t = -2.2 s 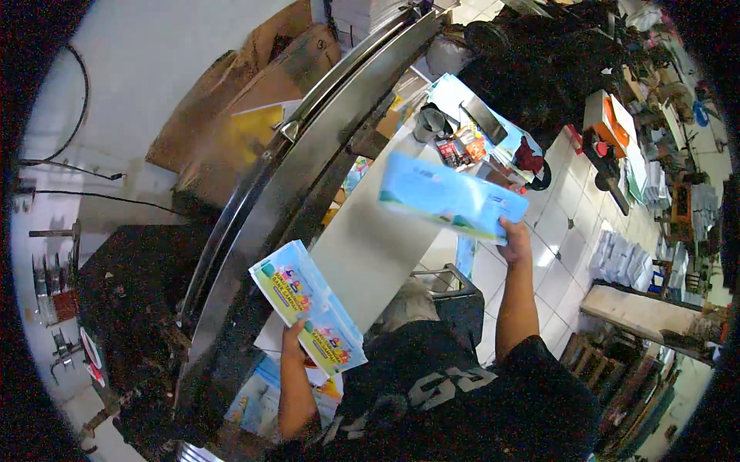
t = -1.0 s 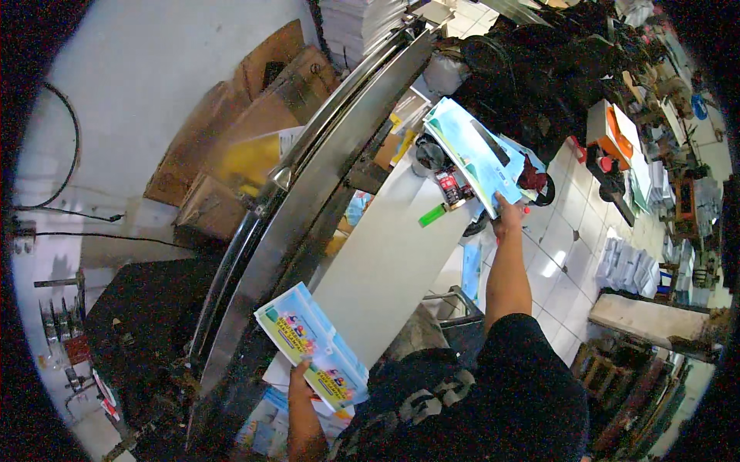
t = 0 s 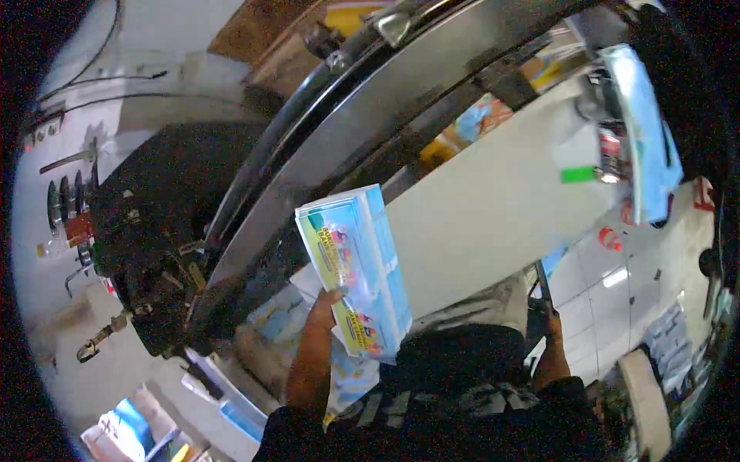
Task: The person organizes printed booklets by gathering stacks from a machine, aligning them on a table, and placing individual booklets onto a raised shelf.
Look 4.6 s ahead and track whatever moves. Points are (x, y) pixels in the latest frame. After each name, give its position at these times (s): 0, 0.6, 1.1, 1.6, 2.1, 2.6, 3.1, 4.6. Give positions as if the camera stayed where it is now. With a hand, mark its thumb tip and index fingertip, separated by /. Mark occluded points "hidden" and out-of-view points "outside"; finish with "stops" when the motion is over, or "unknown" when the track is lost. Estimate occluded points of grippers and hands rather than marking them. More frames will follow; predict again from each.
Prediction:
thick stack of printed booklets: (355, 271) (370, 280) (389, 293) (397, 289) (392, 293) (403, 290) (410, 292) (309, 333)
left hand: (338, 292)/(343, 276) (361, 296)/(365, 276) (370, 307)/(389, 281) (400, 322)/(355, 285) (378, 323)/(347, 303) (369, 323)/(355, 306) (380, 365)/(384, 339) (333, 361)/(315, 344)
right hand: (546, 306)/(545, 307) (565, 240)/(564, 245) (422, 295)/(424, 260) (420, 286)/(424, 260) (433, 288)/(433, 263) (432, 301)/(437, 258) (460, 301)/(452, 241) (339, 356)/(324, 275)

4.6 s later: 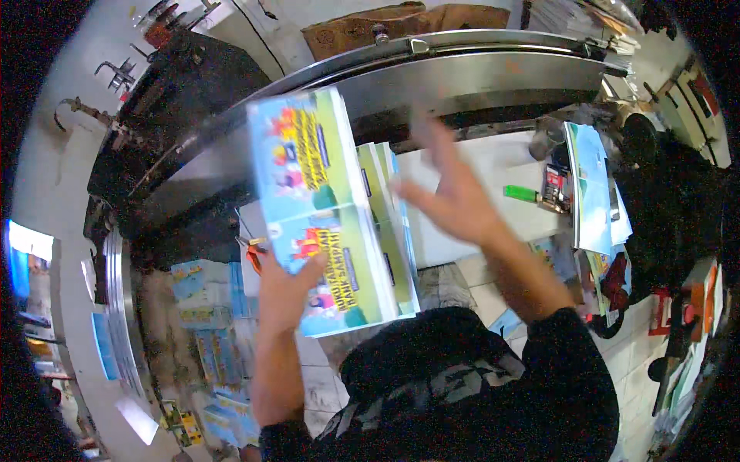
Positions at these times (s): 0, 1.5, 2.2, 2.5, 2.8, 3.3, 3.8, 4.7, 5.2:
thick stack of printed booklets: (318, 214) (308, 245) (318, 239) (308, 243) (315, 236) (281, 214) (309, 188) (315, 211) (319, 214)
smaller stack of printed booklets: (387, 231) (364, 226) (364, 225) (354, 229) (362, 221) (413, 210) (365, 209) hidden hidden
left hand: (323, 254)/(308, 237) (290, 259)/(300, 255) (299, 253)/(310, 242) (290, 254)/(306, 248) (297, 248)/(315, 240) (262, 238)/(249, 214) (287, 229)/(274, 196) (303, 204)/(291, 169) (343, 253)/(296, 179)
right hand: (391, 186)/(422, 120) (372, 259)/(375, 220) (365, 252)/(396, 216) (346, 231)/(353, 226) (345, 225)/(368, 210) (413, 228)/(421, 186) (427, 235)/(400, 180) (331, 245)/(305, 209) (344, 250)/(323, 185)

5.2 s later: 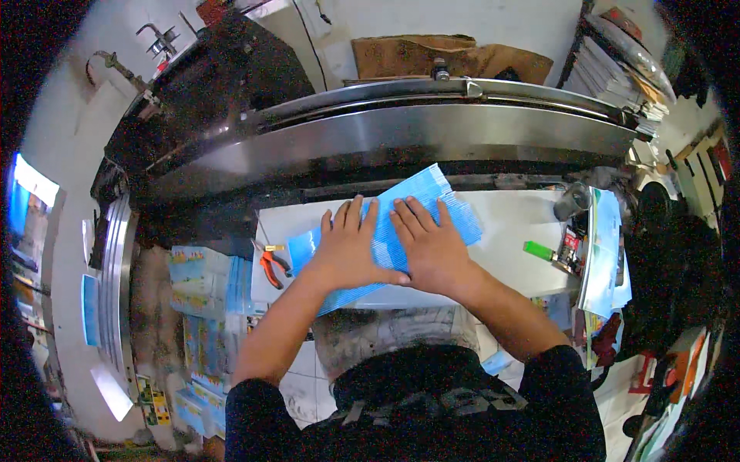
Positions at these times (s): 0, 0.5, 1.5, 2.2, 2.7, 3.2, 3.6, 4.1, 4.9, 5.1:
thick stack of printed booklets: (385, 237) (388, 239) (389, 245) (395, 270) (390, 257) (389, 251) (406, 283) (392, 255) (385, 250) (387, 250)
left hand: (400, 277)/(368, 199) (376, 278)/(387, 210) (291, 232)/(314, 220) (316, 348)/(310, 264) (337, 302)/(309, 258) (324, 300)/(290, 248) (291, 306)/(276, 269) (316, 286)/(292, 247) (327, 248)/(322, 243) (316, 246)/(304, 237)
right hand: (400, 274)/(397, 212) (456, 263)/(481, 186) (457, 284)/(481, 231) (469, 267)/(479, 238) (463, 258)/(469, 222) (479, 261)/(501, 205) (559, 253)/(546, 231) (496, 268)/(508, 233) (402, 287)/(393, 248) (395, 296)/(391, 256)

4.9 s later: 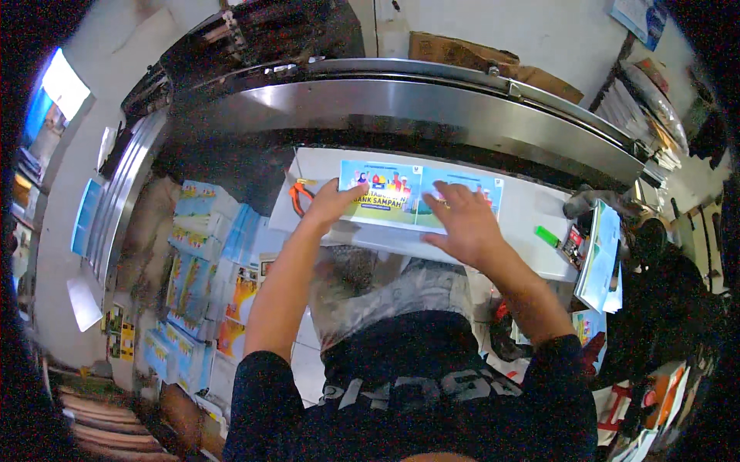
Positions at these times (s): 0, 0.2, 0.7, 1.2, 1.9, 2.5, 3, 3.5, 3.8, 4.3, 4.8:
thick stack of printed booklets: (421, 199) (420, 201) (419, 198) (414, 208) (363, 245) (436, 201) (436, 194) (433, 197) (420, 206) (479, 179) (455, 198)
left hand: (367, 186)/(358, 186) (358, 182)/(342, 177) (351, 194)/(325, 183) (423, 222)/(433, 223) (365, 268)/(368, 254) (407, 213)/(422, 197) (406, 211)/(413, 201) (409, 187)/(411, 182) (428, 202)/(421, 205) (488, 214)/(465, 217) (495, 240)/(499, 233)
right hand: (432, 233)/(432, 194) (422, 242)/(425, 204) (428, 237)/(426, 199) (432, 211)/(427, 175) (413, 261)/(415, 191) (484, 226)/(494, 202) (486, 221)/(507, 207) (410, 266)/(410, 270) (448, 230)/(430, 230) (502, 172)/(494, 173) (481, 187)/(455, 175)

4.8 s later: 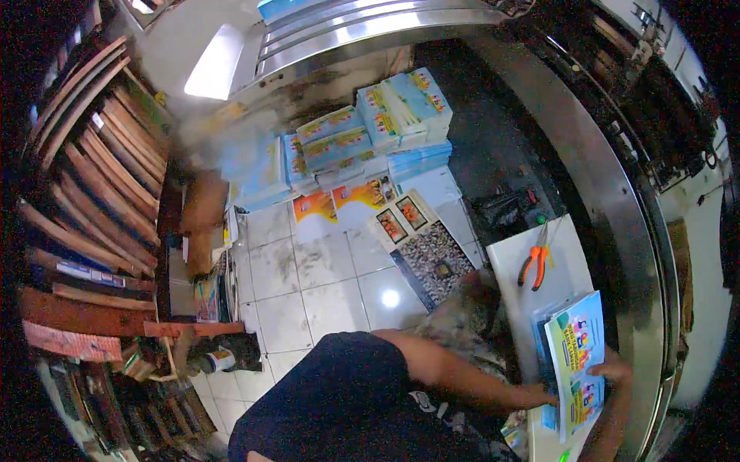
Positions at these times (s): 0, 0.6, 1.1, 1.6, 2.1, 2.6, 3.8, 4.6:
illustrated blue and green booklet: hidden hidden hidden hidden (562, 367) (615, 351) (603, 132) (603, 132)
illustrated blue and green booklet: hidden hidden hidden hidden hidden hidden (576, 362) (677, 297)
left hand: (556, 410)/(558, 403) (586, 305)/(577, 283) (578, 321)/(574, 295) (574, 299)/(573, 291) (552, 276)/(557, 274) (554, 278)/(558, 278) (557, 294)/(562, 284) (552, 298)/(558, 286)
right hand: (587, 376)/(586, 343) (575, 423)/(580, 411) (568, 420)/(586, 412) (587, 425)/(592, 415) (544, 392)/(576, 372) (647, 361)/(647, 351) (554, 402)/(583, 378) (694, 338)/(701, 325)

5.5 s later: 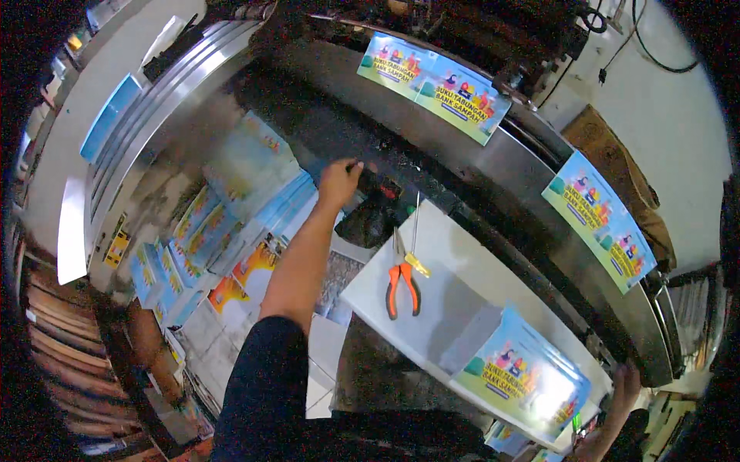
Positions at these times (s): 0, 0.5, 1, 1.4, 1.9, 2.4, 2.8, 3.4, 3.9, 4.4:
illustrated blue and green booklet: (520, 379) (520, 379) (531, 375) (525, 391) (548, 395) (617, 248) (441, 96) stops
illustrated blue and green booklet: hidden hidden hidden hidden hidden (531, 363) (527, 363) (534, 358) (623, 190) (607, 226)
left hand: (361, 167)/(353, 167) (380, 177)/(374, 174) (385, 213)/(375, 200) (389, 230)/(375, 227) (391, 234)/(375, 229) (397, 230)/(381, 225) (398, 233)/(381, 233) (395, 233)/(380, 232) (401, 232)/(385, 231) (398, 233)/(382, 236)
right hand: (619, 377)/(630, 363) (611, 410)/(617, 400) (517, 424)/(536, 393) (516, 419)/(541, 382) (595, 377)/(598, 362) (608, 261)/(605, 244) (521, 426)/(547, 386) (549, 417)/(560, 387) (638, 241)/(639, 214) (528, 419)/(551, 376)

